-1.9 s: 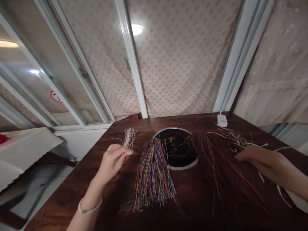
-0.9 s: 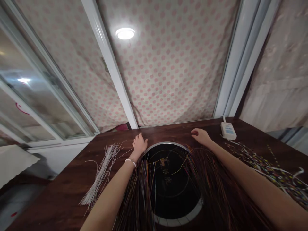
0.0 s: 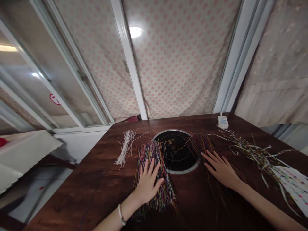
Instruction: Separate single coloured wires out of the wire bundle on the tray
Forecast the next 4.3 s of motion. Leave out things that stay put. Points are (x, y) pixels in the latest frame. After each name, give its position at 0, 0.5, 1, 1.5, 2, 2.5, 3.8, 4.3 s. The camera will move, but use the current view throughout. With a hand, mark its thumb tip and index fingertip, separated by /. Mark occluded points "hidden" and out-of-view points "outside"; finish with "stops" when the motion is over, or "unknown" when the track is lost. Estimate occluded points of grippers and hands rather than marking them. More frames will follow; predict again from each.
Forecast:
large bundle of multicoloured wires: (153, 173) (153, 175) (157, 176) (180, 178) (173, 178) (170, 179) stops
left hand: (161, 179)/(161, 163) (148, 164)/(142, 155) (155, 164)/(153, 157) (176, 165)/(169, 152) (174, 185)/(178, 169) (165, 185)/(171, 169) (165, 196)/(168, 178) (166, 190)/(165, 172)
right hand: (206, 167)/(202, 154) (177, 166)/(176, 165) (162, 166)/(164, 163) (181, 165)/(180, 162) (177, 182)/(176, 166) (182, 176)/(178, 162) (180, 185)/(176, 170) (180, 183)/(178, 167)

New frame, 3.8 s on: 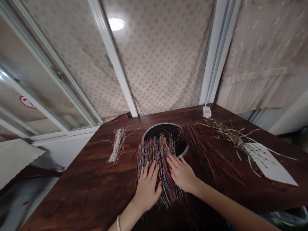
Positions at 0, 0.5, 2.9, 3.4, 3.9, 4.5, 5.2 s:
single white wire: hidden hidden hidden hidden (189, 163) (188, 162) (175, 152)

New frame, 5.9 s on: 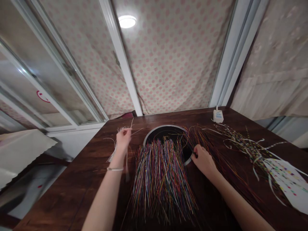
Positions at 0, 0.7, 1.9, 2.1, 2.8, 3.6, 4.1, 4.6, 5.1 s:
single white wire: (128, 144) (118, 161) stops
small bunch of coloured wires: hidden hidden hidden hidden hidden (178, 161) (191, 150) (213, 124) (187, 160)
left hand: (131, 132)/(132, 131) (182, 160)/(185, 158) (171, 160)/(172, 150) (167, 160)/(170, 149) (169, 159)/(172, 159) (172, 159)/(178, 158) (175, 160)/(176, 161) (176, 158)/(176, 154) (192, 161)/(189, 160)
right hand: (195, 155)/(195, 152) (188, 159)/(189, 161) (185, 161)/(185, 160) (184, 155)/(182, 156) (185, 152)/(183, 151) (177, 161)/(175, 158) (189, 146)/(188, 145) (215, 119)/(213, 116) (185, 152)/(184, 151)

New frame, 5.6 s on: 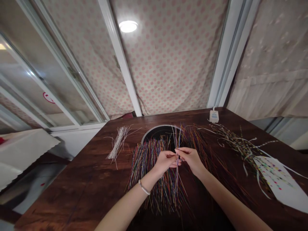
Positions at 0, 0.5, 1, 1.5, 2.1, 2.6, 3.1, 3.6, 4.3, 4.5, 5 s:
single red wire: hidden hidden (182, 147) (194, 148) hidden hidden hidden hidden hidden hidden hidden
single pink wire: hidden hidden hidden hidden hidden hidden (179, 145) (179, 146) (182, 148) (197, 143) hidden
right hand: (177, 151)/(176, 151) (178, 150)/(175, 149) (179, 148)/(178, 150) (192, 144)/(190, 142) (177, 152)/(175, 152) (177, 151)/(176, 152) (178, 151)/(176, 150) (177, 153)/(175, 153) (180, 148)/(181, 149) (195, 141)/(195, 141) (175, 152)/(176, 155)

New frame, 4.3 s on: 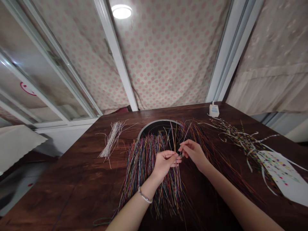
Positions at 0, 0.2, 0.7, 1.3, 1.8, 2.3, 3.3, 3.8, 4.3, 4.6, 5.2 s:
single pink wire: (183, 144) (200, 138) hidden hidden hidden hidden hidden hidden hidden hidden hidden
right hand: (182, 144)/(182, 145) (198, 136)/(198, 136) (176, 149)/(177, 152) (177, 149)/(177, 153) (177, 150)/(176, 153) (177, 150)/(176, 152) (177, 150)/(176, 153) (178, 152)/(177, 154) (178, 150)/(177, 152) (178, 149)/(177, 152) (177, 150)/(175, 153)

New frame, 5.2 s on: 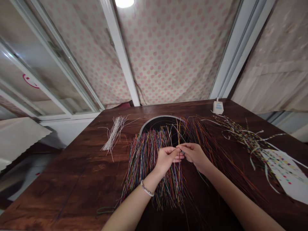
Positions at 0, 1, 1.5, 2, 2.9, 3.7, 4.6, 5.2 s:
single orange wire: hidden (180, 143) (186, 145) hidden hidden hidden hidden hidden
left hand: (181, 149)/(182, 152) (182, 150)/(182, 153) (179, 148)/(180, 150) (180, 148)/(180, 151) (182, 149)/(182, 151) (184, 152)/(184, 154) (181, 154)/(183, 155) (183, 156)/(183, 159)
right hand: (179, 146)/(177, 149) (179, 147)/(177, 149) (184, 143)/(183, 146) (181, 145)/(182, 149) (181, 145)/(180, 146) (182, 144)/(180, 147) (183, 150)/(180, 151) (184, 149)/(184, 151)

